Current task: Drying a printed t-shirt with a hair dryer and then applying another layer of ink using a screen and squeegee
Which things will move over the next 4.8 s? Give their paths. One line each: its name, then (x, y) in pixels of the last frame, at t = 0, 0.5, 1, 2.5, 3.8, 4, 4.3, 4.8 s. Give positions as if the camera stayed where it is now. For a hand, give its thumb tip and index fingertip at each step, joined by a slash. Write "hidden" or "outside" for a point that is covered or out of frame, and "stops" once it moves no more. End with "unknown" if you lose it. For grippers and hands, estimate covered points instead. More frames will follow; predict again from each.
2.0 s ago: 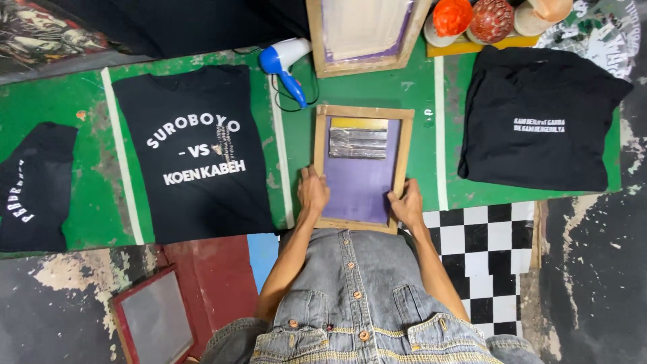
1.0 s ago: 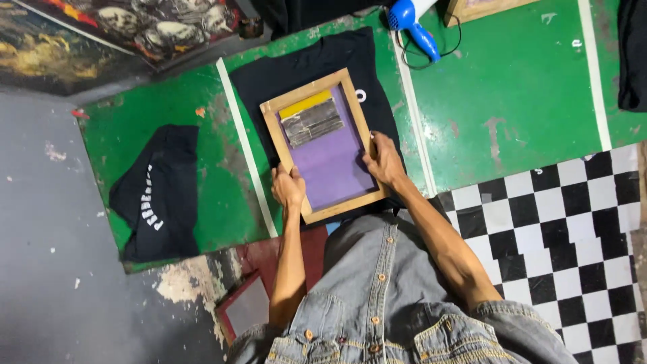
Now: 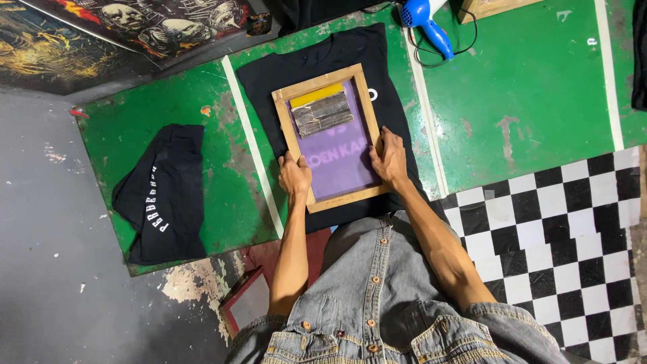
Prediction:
squeegee with yellow blade: (320, 109) (323, 106) (319, 104) (324, 101) (339, 172) (328, 126) (321, 98) (340, 180)
left hand: (301, 159)/(288, 153) (323, 137)/(329, 100) (323, 127)/(323, 97) (329, 114)/(329, 104) (346, 185)/(345, 176) (335, 137)/(335, 129) (325, 110)/(328, 92) (348, 193)/(342, 168)

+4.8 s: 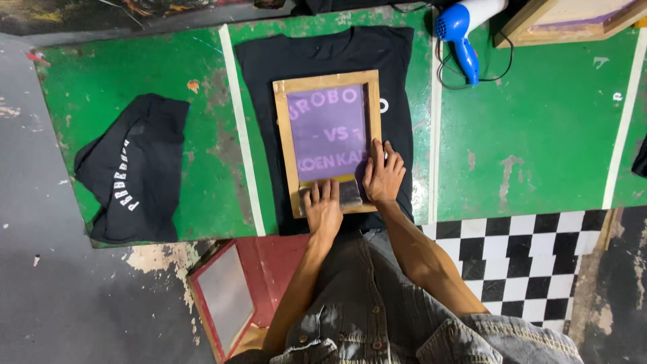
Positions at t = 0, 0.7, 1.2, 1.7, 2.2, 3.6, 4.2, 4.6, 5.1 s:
squeegee with yellow blade: (330, 193) (322, 118) (319, 107) (329, 178) (330, 185) (332, 196) (328, 106) (326, 110) (324, 112)
left hand: (335, 201)/(333, 176) (327, 132)/(329, 109) (321, 120)/(325, 91) (331, 185)/(334, 162) (334, 191)/(335, 177) (337, 204)/(337, 185) (331, 123)/(332, 92) (328, 142)/(331, 98) (328, 198)/(320, 178)

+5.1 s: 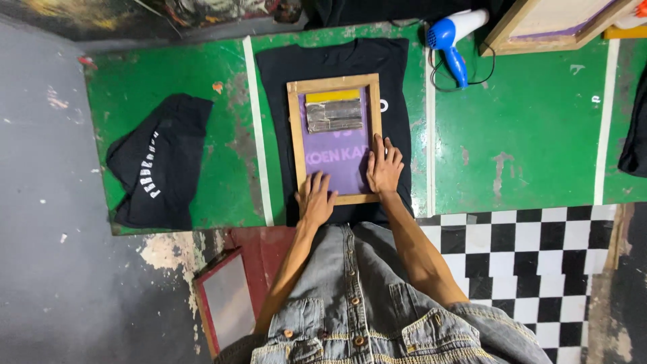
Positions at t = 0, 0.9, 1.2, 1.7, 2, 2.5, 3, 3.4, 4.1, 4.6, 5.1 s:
wooden screen frame with purple mesh: (336, 141) (340, 164) (339, 167) (334, 180) (334, 180) (336, 170) (336, 156) (335, 151) (335, 143) stops
squeegee with yellow blade: (334, 111) (334, 111) (334, 111) (334, 111) (334, 111) (334, 111) (334, 111) (334, 111) (334, 111) (332, 116) (338, 194)
left hand: (337, 193)/(330, 174) (331, 218)/(328, 197) (328, 218)/(326, 203) (319, 232)/(321, 221) (319, 234)/(321, 222) (319, 228)/(321, 215) (322, 219)/(323, 206) (327, 207)/(320, 198) (327, 125)/(337, 100) (340, 137)/(338, 104) (344, 210)/(342, 183)
right hand: (371, 152)/(378, 133) (371, 220)/(373, 207) (372, 224)/(378, 208) (368, 226)/(376, 212) (368, 227)/(376, 212) (368, 222)/(374, 207) (366, 216)/(369, 204) (359, 211)/(369, 193) (375, 168)/(378, 149) stops

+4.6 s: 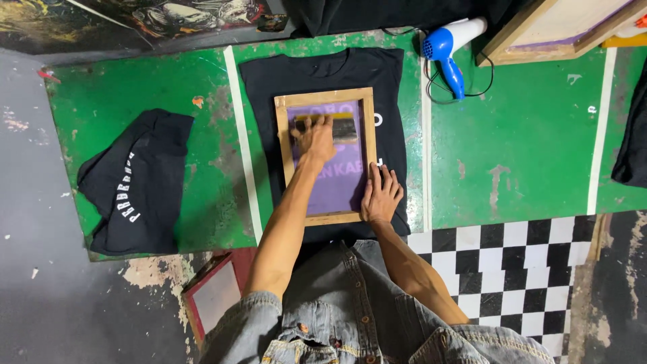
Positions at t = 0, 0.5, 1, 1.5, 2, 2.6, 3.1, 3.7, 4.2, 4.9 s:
squeegee with yellow blade: (325, 128) (332, 210) (329, 120) (328, 167) (331, 210) (328, 120) (327, 133) (333, 217) (326, 169) (324, 152)
left hand: (333, 151)/(330, 117) (339, 226)/(336, 198) (332, 136)/(331, 113) (331, 177)/(331, 155) (334, 220)/(336, 196) (327, 134)/(332, 109) (325, 147)/(330, 124) (334, 230)/(335, 205) (329, 184)/(332, 160) (324, 169)/(327, 143)

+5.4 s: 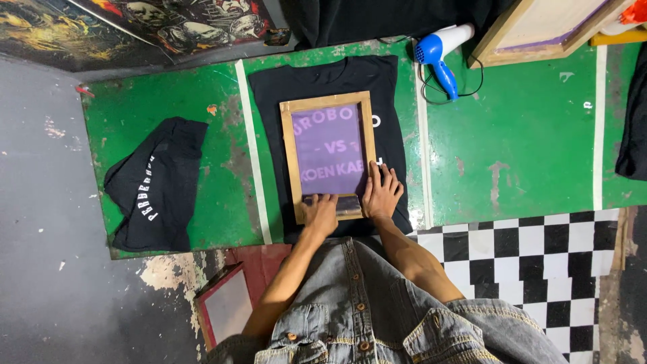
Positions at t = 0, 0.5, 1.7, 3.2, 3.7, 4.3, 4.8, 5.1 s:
wooden screen frame with purple mesh: (330, 158) (330, 158) (330, 158) (330, 158) (329, 161) (329, 166) (330, 171) (329, 173)
squeegee with yellow blade: (332, 206) (324, 132) (331, 197) (320, 134) stops
left hand: (332, 218)/(335, 195) (327, 147)/(329, 123) (335, 205)/(336, 186) (329, 212)/(317, 203) (320, 226)/(317, 208) (315, 234)/(313, 224) stops
right hand: (369, 179)/(372, 162) (370, 180)/(373, 162) (368, 178)/(371, 161) (362, 187)/(367, 168) (365, 223)/(364, 212) (370, 226)/(371, 213) (374, 228)/(372, 216) (373, 230)/(371, 218)

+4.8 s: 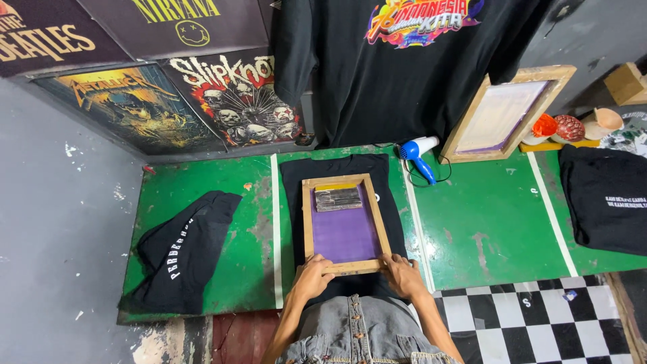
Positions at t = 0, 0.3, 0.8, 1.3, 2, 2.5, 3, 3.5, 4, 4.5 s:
squeegee with yellow blade: (338, 197) (338, 197) (338, 197) (338, 197) (338, 197) (340, 194) (340, 191) (346, 239) (344, 239) (343, 179)
left hand: (333, 275)/(332, 266) (333, 278)/(332, 269) (331, 284)/(332, 275) (331, 289)/(328, 279) (334, 234)/(331, 220) (332, 210)/(342, 193) (342, 204)/(341, 188) (348, 249)/(347, 236) (348, 254)/(346, 251) (341, 188)/(340, 183)
right hand: (384, 270)/(381, 261) (384, 273)/(381, 263) (380, 279)/(379, 268) (375, 279)/(373, 271) (373, 233)/(378, 229) (376, 234)/(377, 226) (376, 236)/(376, 227) (378, 238)/(377, 230) stops

